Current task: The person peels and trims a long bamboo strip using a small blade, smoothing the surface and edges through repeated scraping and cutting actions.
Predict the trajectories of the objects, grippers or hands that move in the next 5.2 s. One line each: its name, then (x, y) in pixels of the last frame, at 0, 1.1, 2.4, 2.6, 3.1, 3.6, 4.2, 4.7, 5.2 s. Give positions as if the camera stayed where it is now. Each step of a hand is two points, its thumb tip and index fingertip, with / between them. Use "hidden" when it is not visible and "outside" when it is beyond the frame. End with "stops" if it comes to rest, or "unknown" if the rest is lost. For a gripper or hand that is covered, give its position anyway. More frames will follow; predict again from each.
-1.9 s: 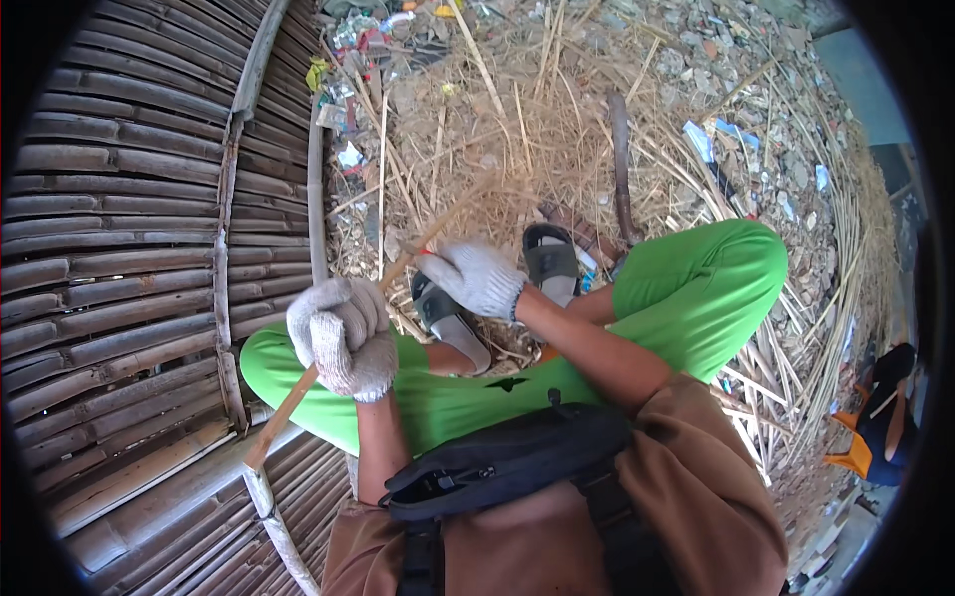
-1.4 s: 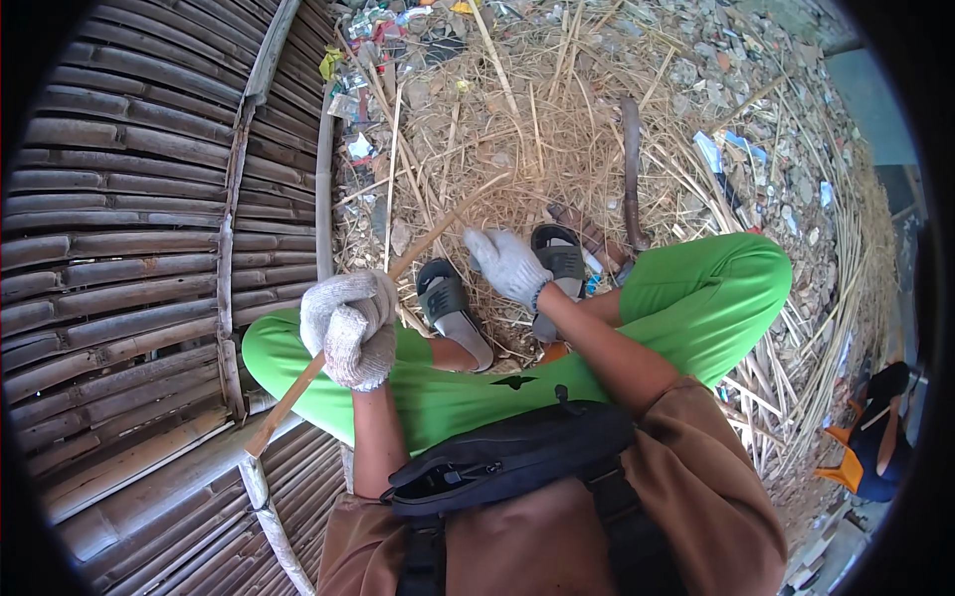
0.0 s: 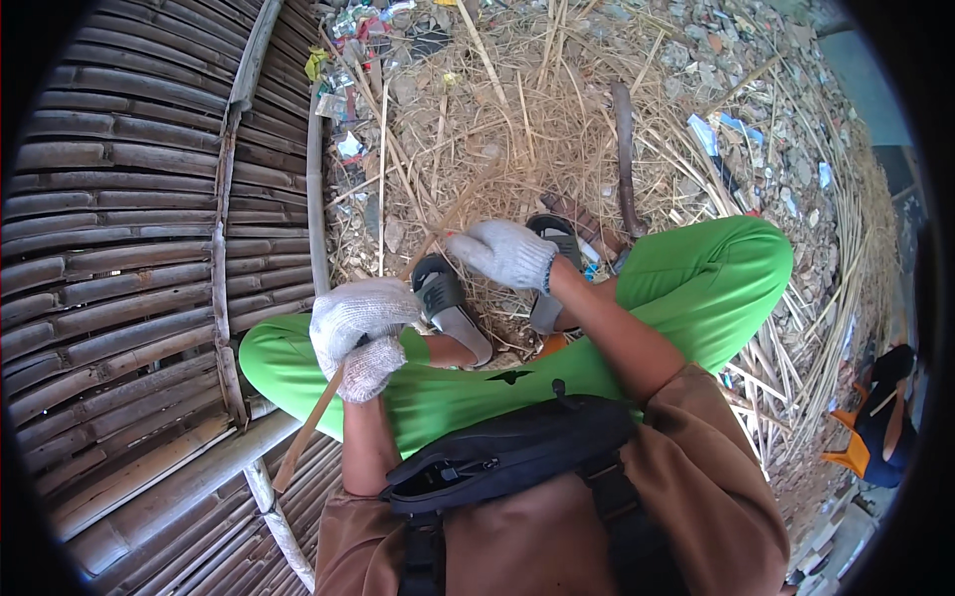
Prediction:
long thin bamboo strip: (403, 271) (409, 277) (391, 271) (388, 270) (387, 281) (394, 270) (380, 269) (374, 280) (360, 210)
small red-handled knife: (446, 235) (449, 239) (403, 263) (408, 253) (423, 248) (436, 230) (405, 255) (392, 267) (456, 212)
left hand: (413, 350)/(396, 309) (418, 361)/(406, 318) (334, 314)/(328, 274) (329, 313)/(323, 278) (337, 320)/(331, 292) (348, 311)/(340, 278) (318, 304)/(316, 260) (309, 306)/(303, 266) (220, 307)/(269, 173)
right hand: (446, 244)/(473, 259) (449, 245)/(470, 263) (411, 260)/(436, 272) (412, 265)/(439, 276) (426, 256)/(447, 266) (435, 240)/(453, 258) (406, 266)/(430, 282) (400, 266)/(428, 283) (453, 218)/(466, 233)

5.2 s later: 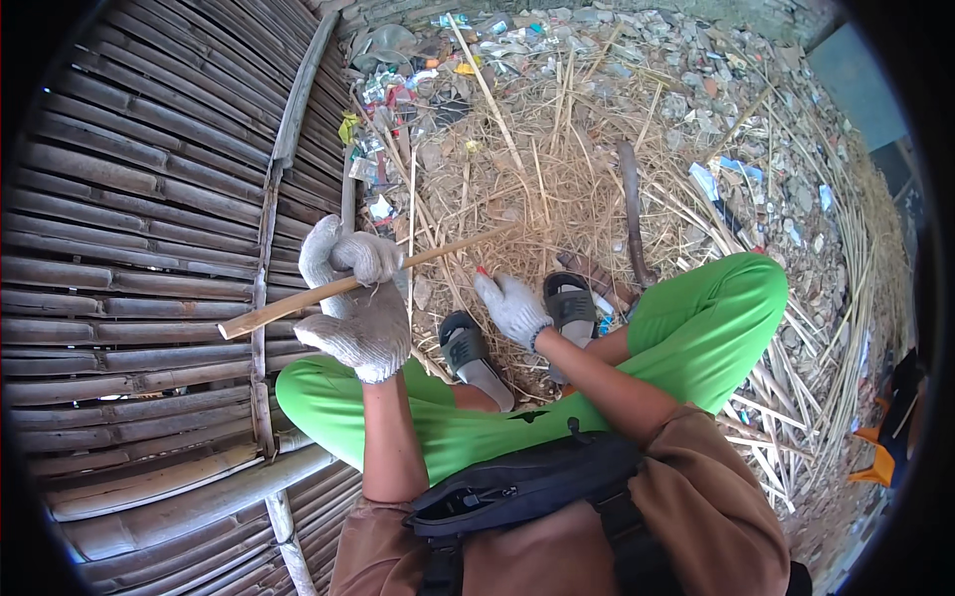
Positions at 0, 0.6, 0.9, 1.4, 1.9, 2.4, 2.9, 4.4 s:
long thin bamboo strip: (406, 262) (417, 286) (415, 284) (410, 285) (401, 298) (400, 296) (407, 294) (417, 302)
small red-handled knife: (480, 271) (474, 272) (458, 276) (458, 281) (435, 297) (436, 295) (445, 289) (455, 291)
left hand: (287, 329)/(334, 227) (295, 363)/(359, 324) (289, 387)/(356, 338) (287, 398)/(349, 355) (289, 419)/(350, 372) (278, 397)/(333, 349) (277, 402)/(338, 358) (331, 407)/(361, 390)
right hand: (478, 276)/(490, 291) (477, 280)/(493, 296) (456, 283)/(479, 306) (458, 291)/(481, 310) (439, 306)/(460, 323) (437, 300)/(461, 325) (445, 299)/(470, 319) (456, 297)/(476, 322)

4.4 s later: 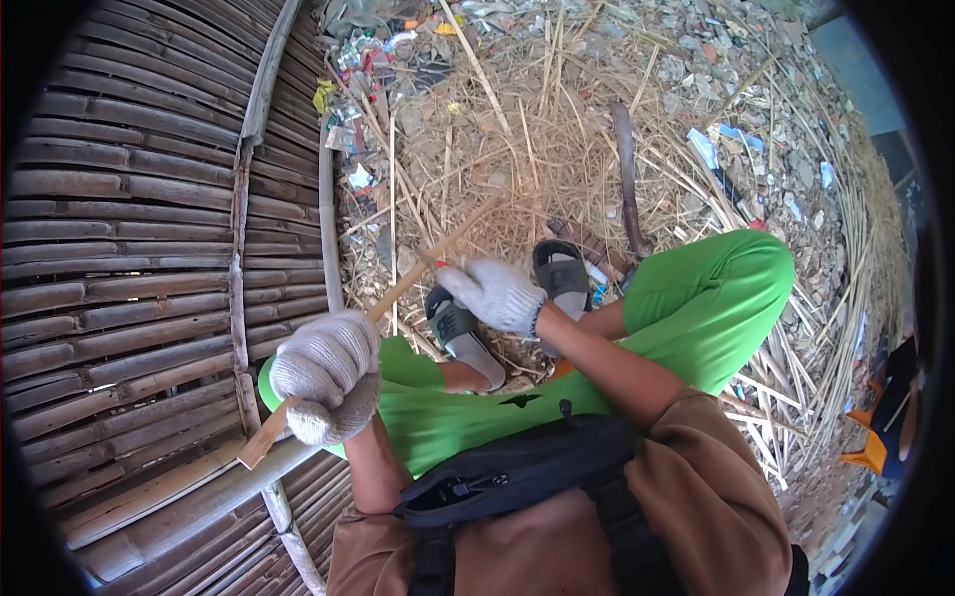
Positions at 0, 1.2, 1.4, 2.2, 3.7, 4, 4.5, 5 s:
long thin bamboo strip: (391, 295) (421, 303) (421, 305) (393, 304) (386, 309) (387, 306) (385, 302) (372, 283)
small red-handled knife: (440, 265) (472, 247) (447, 263) (453, 258) (452, 268) (448, 261) (448, 256) (448, 247)
left hand: (301, 427)/(335, 396) (417, 456)/(380, 418) (423, 449)/(385, 420) (333, 415)/(331, 409) (291, 396)/(314, 408) (302, 391)/(325, 403) (296, 391)/(319, 405) (235, 404)/(288, 359)
right hand: (441, 273)/(465, 296) (462, 264)/(500, 289) (458, 271)/(491, 296) (445, 268)/(474, 288) (447, 270)/(472, 292) (439, 267)/(464, 289) (452, 261)/(476, 281) (448, 253)/(466, 272)

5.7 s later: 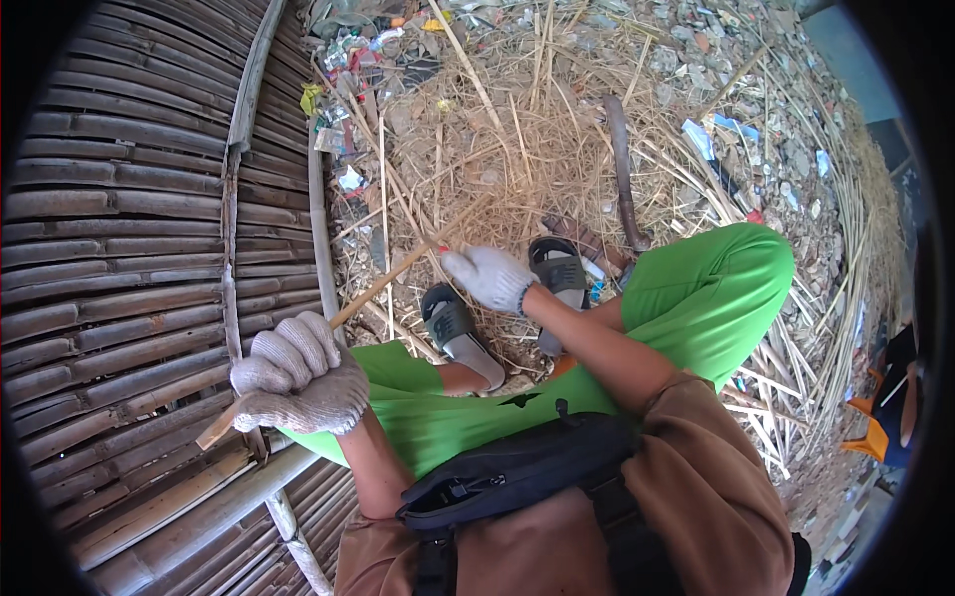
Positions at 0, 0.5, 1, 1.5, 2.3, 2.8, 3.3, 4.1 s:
long thin bamboo strip: (367, 294) (366, 307) (365, 305) (367, 301) (375, 269) (402, 273) (408, 265) (392, 269)
small red-handled knife: (440, 249) (441, 249) (450, 244) (432, 255) (486, 226) (436, 265) (455, 239) (432, 249)
left hand: (231, 424)/(287, 381) (268, 405)/(304, 405) (289, 397)/(307, 401) (281, 386)/(305, 397) (321, 303)/(343, 316) (360, 321)/(374, 334) (380, 315)/(384, 328) (355, 322)/(362, 333)
right hand: (447, 256)/(466, 273) (440, 261)/(466, 280) (451, 252)/(473, 271) (436, 263)/(459, 281) (484, 232)/(499, 242) (436, 279)/(457, 288) (449, 246)/(468, 266) (433, 254)/(460, 274)

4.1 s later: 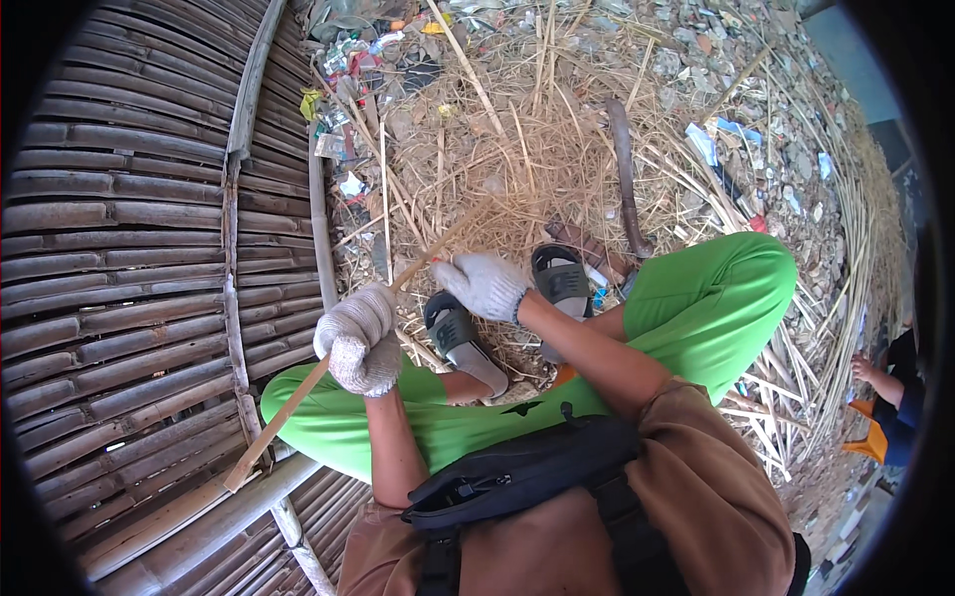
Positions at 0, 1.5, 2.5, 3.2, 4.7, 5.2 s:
long thin bamboo strip: (392, 288) (371, 283) (375, 269) (364, 276) (362, 283) (367, 243)
small red-handled knife: (433, 259) (434, 242) (465, 222) (405, 266) (487, 217) (468, 223)
left hand: (357, 342)/(364, 351) (322, 337)/(338, 348) (324, 326)/(337, 341) (282, 309)/(315, 332) (294, 316)/(326, 342) (281, 316)/(333, 282)
right hand: (434, 265)/(461, 283) (435, 248)/(463, 264) (462, 227)/(481, 245) (409, 271)/(431, 289) (484, 218)/(497, 236) (469, 221)/(477, 246)

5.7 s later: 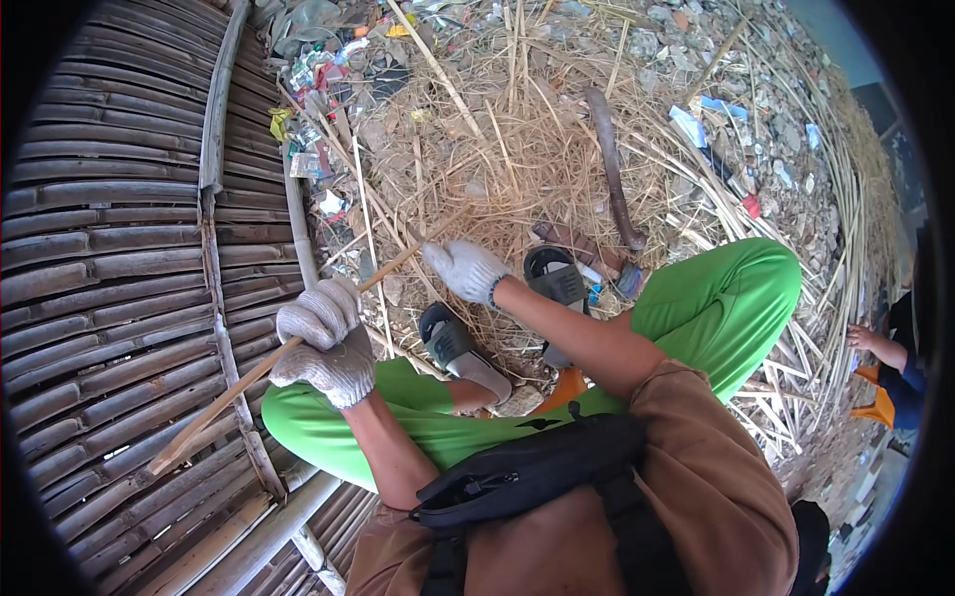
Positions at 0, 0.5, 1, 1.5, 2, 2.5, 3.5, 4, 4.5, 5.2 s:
long thin bamboo strip: (354, 292) (342, 305) (336, 306) (331, 302) (334, 305) (340, 306) (337, 309) (334, 293) (378, 291) (433, 262)
small red-handled knife: (425, 246) (408, 266) (430, 248) (422, 247) (412, 252) (442, 236) (441, 237) (445, 218) (496, 261) (590, 198)
left hand: (278, 384)/(329, 342) (275, 384)/(325, 349) (267, 390)/(317, 355) (249, 378)/(300, 350) (248, 376)/(301, 355) (254, 380)/(307, 358) (268, 351)/(308, 363) (333, 277)/(345, 269) (342, 289)/(343, 276) (328, 306)/(331, 284)
right hand: (422, 248)/(446, 272) (405, 272)/(435, 290) (425, 254)/(454, 270) (418, 249)/(441, 268) (411, 256)/(438, 277) (441, 238)/(462, 252) (436, 244)/(459, 256) (433, 240)/(458, 219) (485, 282)/(504, 262) (583, 217)/(593, 203)

